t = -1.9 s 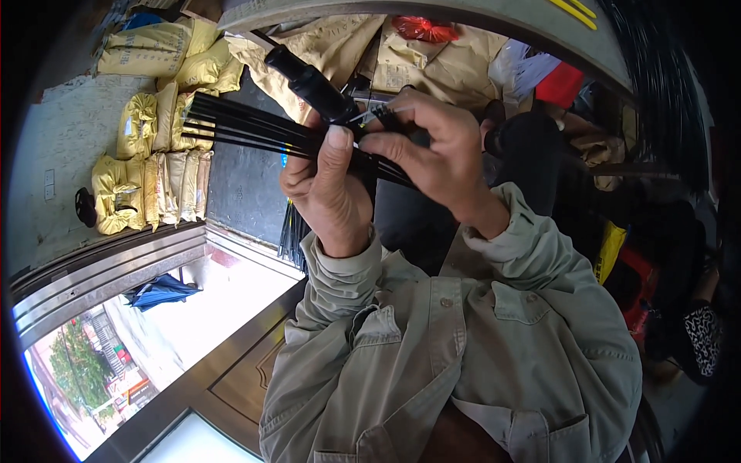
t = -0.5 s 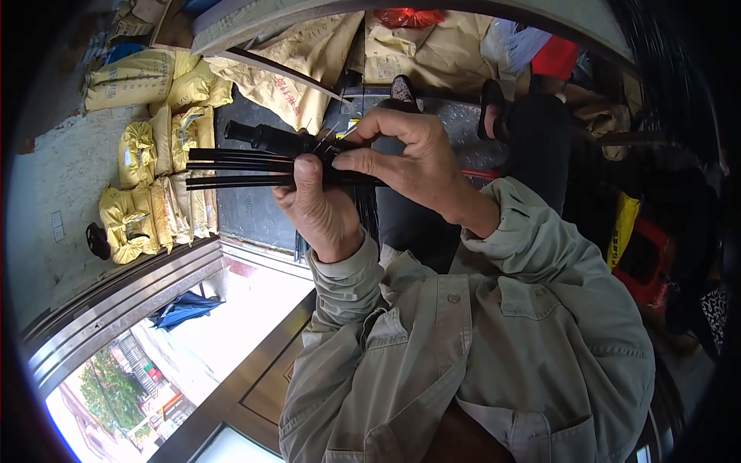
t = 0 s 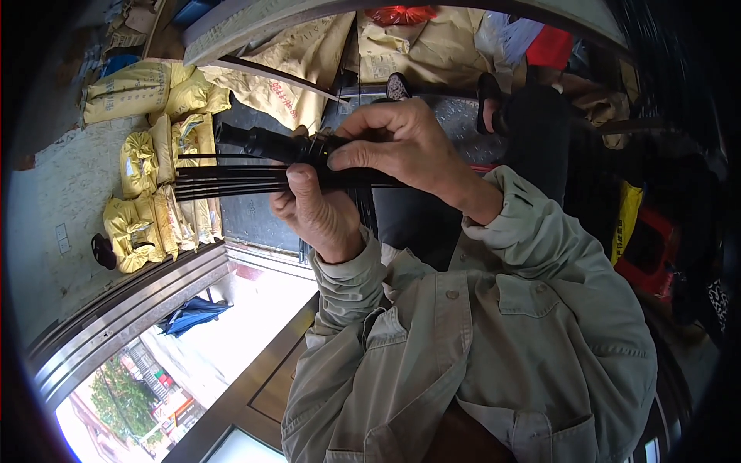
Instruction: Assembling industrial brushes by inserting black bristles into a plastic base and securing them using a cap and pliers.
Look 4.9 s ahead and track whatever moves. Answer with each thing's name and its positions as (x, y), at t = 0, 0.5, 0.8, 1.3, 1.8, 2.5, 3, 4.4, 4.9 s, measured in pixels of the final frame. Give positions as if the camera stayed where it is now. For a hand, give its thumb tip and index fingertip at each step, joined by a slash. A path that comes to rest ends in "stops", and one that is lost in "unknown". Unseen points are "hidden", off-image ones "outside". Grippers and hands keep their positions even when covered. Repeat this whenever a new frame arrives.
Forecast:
black rod bundle with plastic base and wire: (289, 164) (291, 163) (292, 165) (294, 180) (301, 186) (303, 182) (300, 169) (272, 112) (275, 136)
left hand: (294, 170)/(288, 140) (284, 176)/(301, 139) (281, 178)/(300, 135) (283, 195)/(321, 146) (302, 216)/(330, 148) (289, 206)/(329, 143) (296, 195)/(327, 135) (240, 125)/(266, 86) (249, 152)/(271, 113)
right hand: (335, 166)/(336, 146) (336, 172)/(343, 152) (338, 177)/(345, 154) (342, 184)/(355, 167) (352, 188)/(357, 160) (348, 184)/(352, 155) (353, 163)/(360, 146) (301, 117)/(306, 102) (300, 156)/(304, 142)

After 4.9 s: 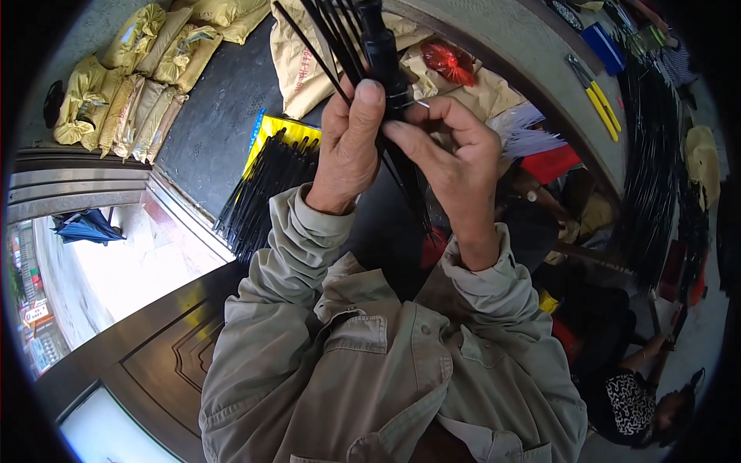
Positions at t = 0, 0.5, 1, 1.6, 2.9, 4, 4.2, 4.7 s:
black rod bundle with plastic base and wire: (388, 93) (397, 97) (386, 98) (363, 105) (389, 114) (466, 146) (471, 147) (474, 151)
yellow-handled pliers: (595, 95) (595, 95) (595, 95) (595, 95) (595, 95) (577, 152) (587, 165) (566, 195)
left hand: (361, 84)/(395, 71) (349, 76)/(395, 62) (336, 92)/(378, 67) (358, 113)/(388, 90) (448, 148)/(435, 117) (493, 173)/(494, 155) (497, 174)/(498, 152) (487, 176)/(493, 152)
right hand: (394, 127)/(405, 118) (415, 121)/(421, 113) (401, 119)/(410, 107) (397, 134)/(409, 120) (439, 153)/(436, 125) (574, 165)/(577, 144) (584, 163)/(591, 147) (565, 184)/(571, 174)

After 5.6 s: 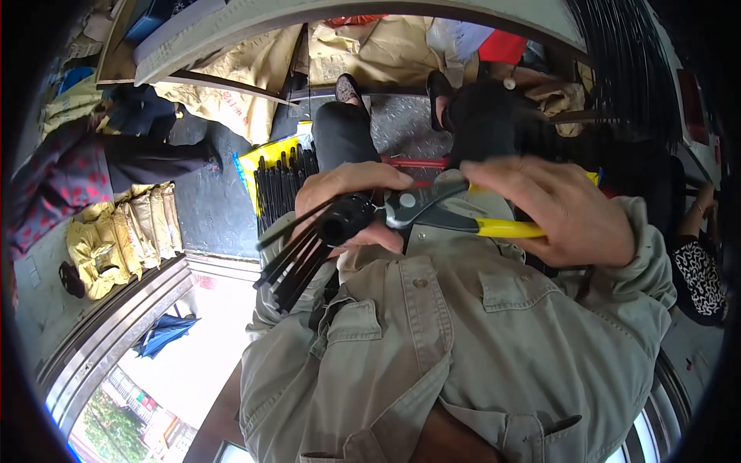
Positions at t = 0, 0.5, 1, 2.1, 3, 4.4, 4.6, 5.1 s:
black rod bundle with plastic base and wire: (338, 226) (337, 230) (333, 194) (260, 199) (280, 215) (276, 133) (286, 112) (269, 118)
yellow-handled pliers: (457, 211) (459, 213) (430, 148) (346, 115) (414, 199) (402, 132) (375, 159) (348, 125)
left hand: (405, 253)/(402, 180) (390, 264)/(397, 181) (402, 216)/(379, 142) (323, 171)/(247, 106) (347, 251)/(349, 164) (251, 152)/(333, 100) (243, 121)/(342, 91) (228, 127)/(297, 94)
right hand: (506, 240)/(481, 183) (502, 246)/(475, 166) (483, 147)/(467, 116) (378, 72)/(357, 50) (464, 237)/(419, 197) (462, 163)/(452, 151) (452, 184)/(454, 221) (394, 155)/(396, 154)

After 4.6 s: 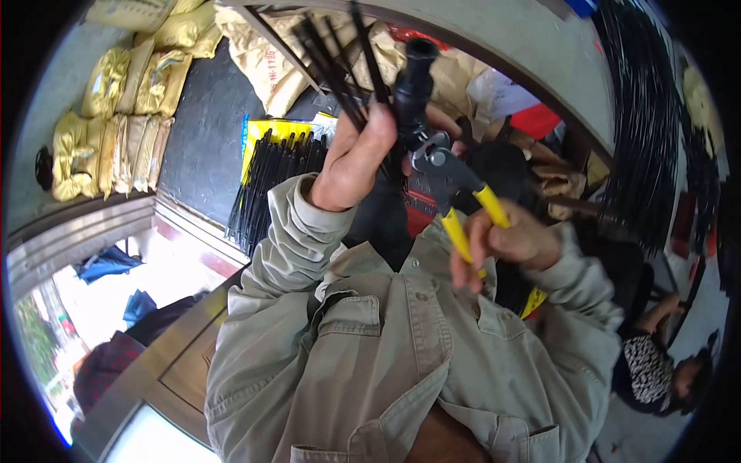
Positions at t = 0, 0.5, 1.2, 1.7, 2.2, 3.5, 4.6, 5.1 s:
black rod bundle with plastic base and wire: (396, 116) (357, 108) (349, 112) (317, 101) (315, 108) (361, 131) (409, 155) (318, 152)
yellow-handled pliers: (457, 194) (431, 152) (438, 151) outside outside (512, 64) (518, 138) (422, 123)
left hand: (370, 105)/(439, 121) (320, 96)/(386, 99) (318, 106)/(379, 110) (309, 97)/(357, 88) (309, 106)/(360, 103) (348, 130)/(403, 120) (413, 194)/(412, 148) (341, 162)/(368, 133)
right hand: (495, 234)/(476, 263) (448, 192)/(443, 190) (460, 183)/(465, 174) (510, 15)/(514, 15) outside (436, 126)/(434, 117) (452, 165)/(449, 162) (431, 157)/(427, 137)

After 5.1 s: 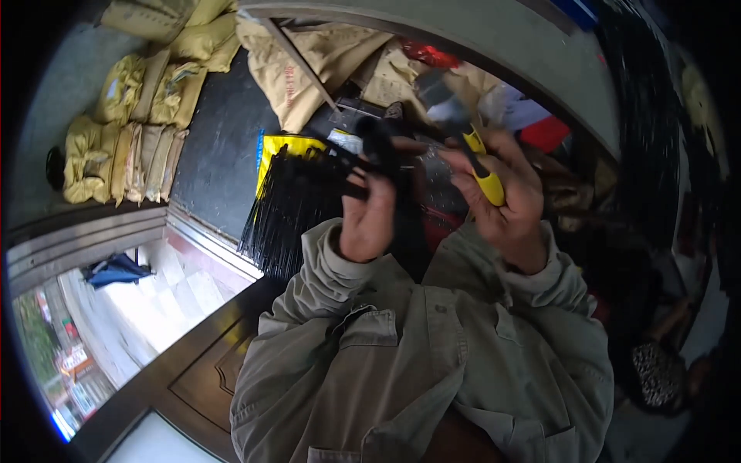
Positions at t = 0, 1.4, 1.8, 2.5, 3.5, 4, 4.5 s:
black rod bundle with plastic base and wire: (365, 160) (375, 183) (390, 198) (365, 135) (500, 157) (492, 165) (460, 109)
yellow-handled pliers: (467, 137) (484, 193) (510, 218) (566, 57) stops
left hand: (388, 170)/(411, 145) (370, 183)/(420, 161) (390, 214)/(441, 187) (320, 122)/(338, 106) (491, 159)/(487, 115) (485, 157)/(491, 102) (452, 120)/(450, 85)
right hand: (469, 169)/(468, 151) (515, 216)/(506, 195) (537, 250)/(523, 234) (487, 180)/(488, 157) (518, 171)/(505, 140) (508, 174)/(513, 159) (464, 114)/(480, 106)

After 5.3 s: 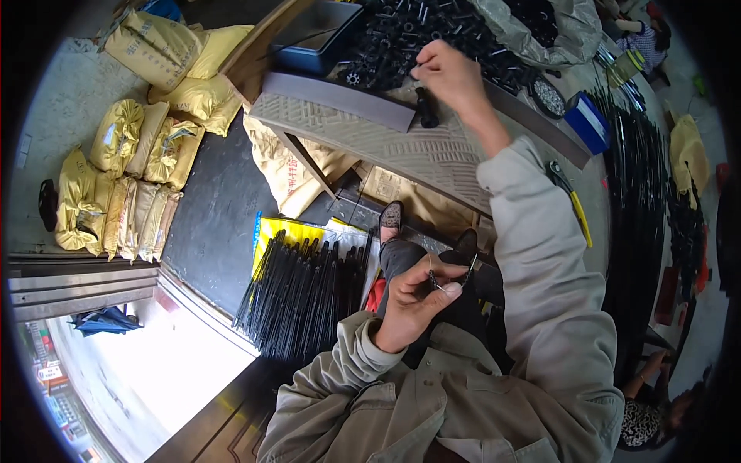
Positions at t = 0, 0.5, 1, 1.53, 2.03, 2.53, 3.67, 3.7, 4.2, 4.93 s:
black rod bundle with plastic base and wire: (452, 284) (509, 302) (552, 323) (553, 322) (541, 327) (543, 328) (468, 384) (468, 382) (475, 377) (487, 355)
small black plastic cap: hidden (523, 279) (569, 304) (571, 316) (552, 317) (551, 320) (465, 379) (463, 379) (463, 373) (477, 344)
left hand: (458, 293)/(460, 274) (521, 300)/(519, 280) (559, 324)/(560, 311) (559, 326)/(562, 312) (537, 333)/(541, 309) (539, 332)/(544, 298) (466, 389)/(468, 358) (463, 390)/(465, 359) (462, 389)/(460, 360) (471, 351)/(472, 325)
right hand: (419, 72)/(426, 64) (537, 275)/(529, 267) (576, 307)/(573, 297) (577, 327)/(580, 309) (554, 319)/(563, 320) (551, 323)/(569, 318) (467, 389)/(471, 363) (467, 389)/(470, 363) (478, 379)/(470, 363) (478, 354)/(501, 337)

